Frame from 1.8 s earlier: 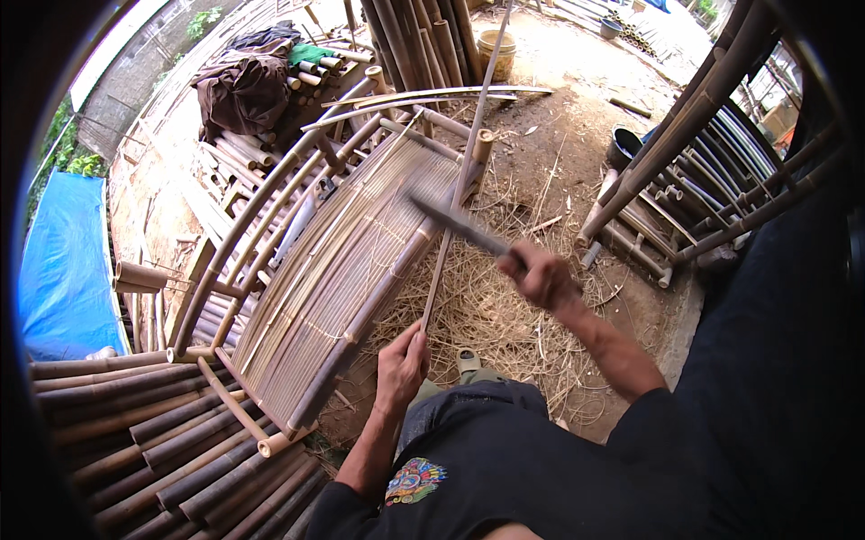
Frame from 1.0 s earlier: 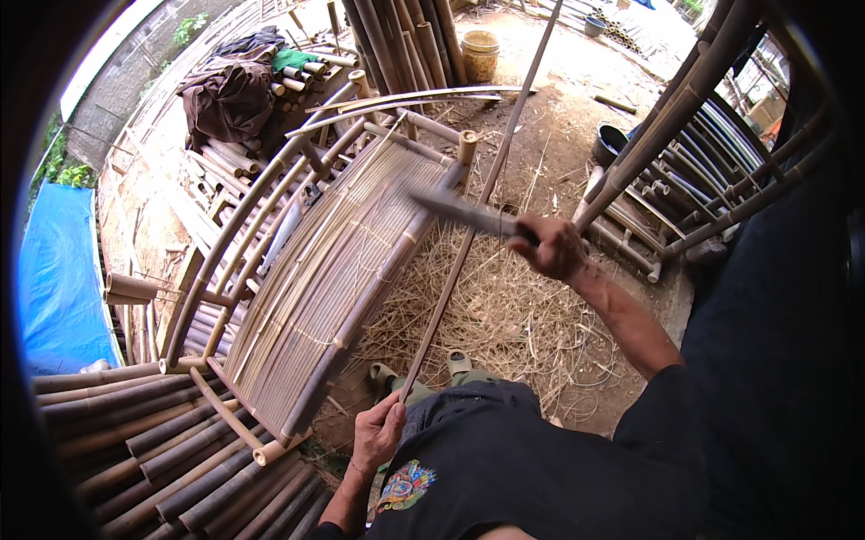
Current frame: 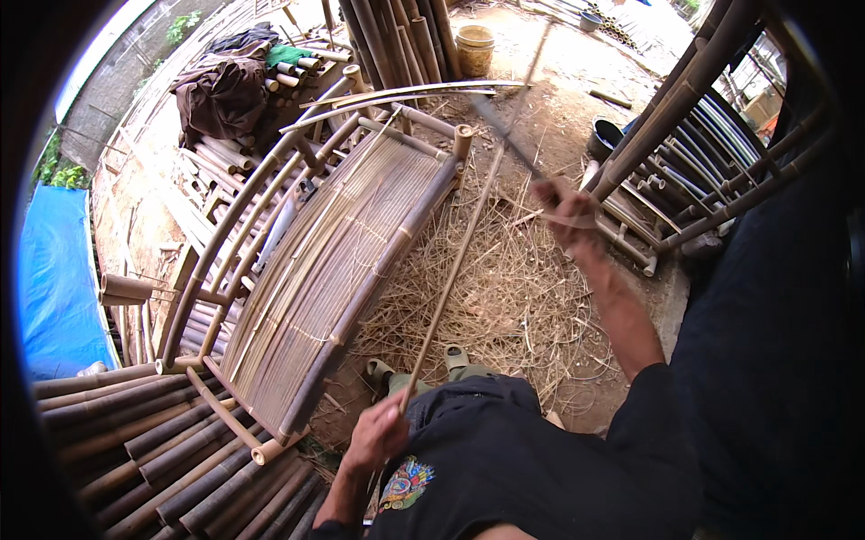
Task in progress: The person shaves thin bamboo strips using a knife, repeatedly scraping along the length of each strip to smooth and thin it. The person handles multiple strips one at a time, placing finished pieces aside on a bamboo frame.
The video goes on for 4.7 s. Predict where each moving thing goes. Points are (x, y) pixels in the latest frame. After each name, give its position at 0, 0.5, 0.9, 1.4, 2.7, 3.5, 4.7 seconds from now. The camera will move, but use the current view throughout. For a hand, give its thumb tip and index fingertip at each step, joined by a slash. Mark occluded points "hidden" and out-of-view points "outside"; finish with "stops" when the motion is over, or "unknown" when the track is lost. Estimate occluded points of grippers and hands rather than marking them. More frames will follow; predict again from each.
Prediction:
long machete-style knife: (524, 159) (424, 312) (511, 167) (540, 156) (532, 145) (488, 199) (501, 200)
long thin bamboo strip: (465, 246) (434, 238) (472, 240) (482, 241) (486, 240) (442, 278) (464, 258)
left hand: (395, 408)/(411, 386) (408, 350)/(424, 339) (401, 421)/(416, 404) (397, 439)/(411, 427) (415, 405)/(426, 392) (412, 377)/(415, 368) (404, 405)/(403, 429)
right hand: (531, 195)/(538, 200) (441, 327)/(463, 302) (523, 197)/(542, 195) (539, 165)/(534, 175) (544, 182)/(553, 186) (502, 229)/(523, 232) (504, 236)/(523, 242)

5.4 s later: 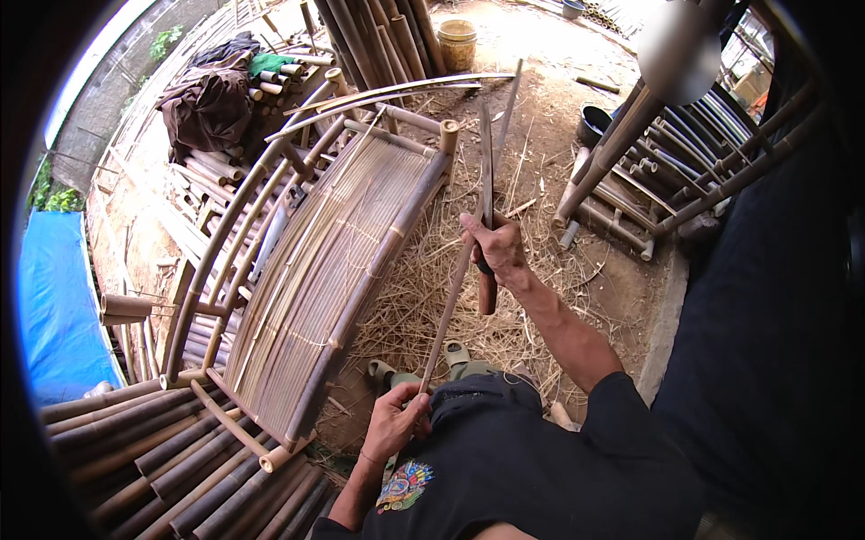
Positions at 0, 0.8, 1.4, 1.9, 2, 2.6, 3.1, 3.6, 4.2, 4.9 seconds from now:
long machete-style knife: (487, 202) (419, 313) (434, 297) (450, 267) (475, 215) (545, 149) (607, 111) (483, 189) (465, 210) (520, 133)
long thin bamboo strip: (462, 270) (417, 217) (435, 222) (444, 226) (451, 239) (472, 256) (473, 289) (424, 212) (446, 225) (469, 241)
left hand: (425, 397)/(431, 394) (403, 328)/(401, 315) (414, 351)/(411, 333) (413, 364)/(411, 346) (413, 374)/(412, 356) (381, 430)/(384, 424) (363, 450)/(363, 451) (404, 319)/(408, 305) (420, 345)/(417, 324) (377, 426)/(403, 424)
right hand: (466, 217)/(471, 231) (434, 317)/(455, 294) (449, 303)/(472, 284) (469, 271)/(489, 265) (485, 242)/(505, 240) (547, 177)/(558, 188) (613, 127)/(621, 136) (504, 219)/(516, 216) (470, 243)/(485, 244) (533, 165)/(548, 161)

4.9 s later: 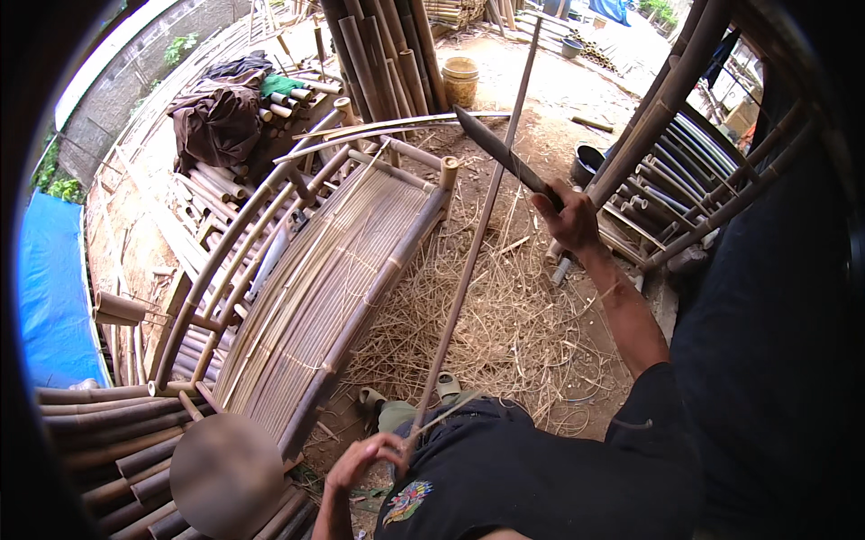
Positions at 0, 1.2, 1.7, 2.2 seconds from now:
long machete-style knife: (519, 169) (532, 156) (549, 208) (393, 274)
long thin bamboo strip: (469, 267) (466, 254) (299, 223) hidden
left hand: (376, 440)/(401, 440) (400, 369)/(406, 355) (248, 310)/(253, 301) unknown
right hand: (530, 198)/(543, 195) (535, 176)/(547, 191) (548, 218)/(564, 223) (388, 289)/(406, 277)

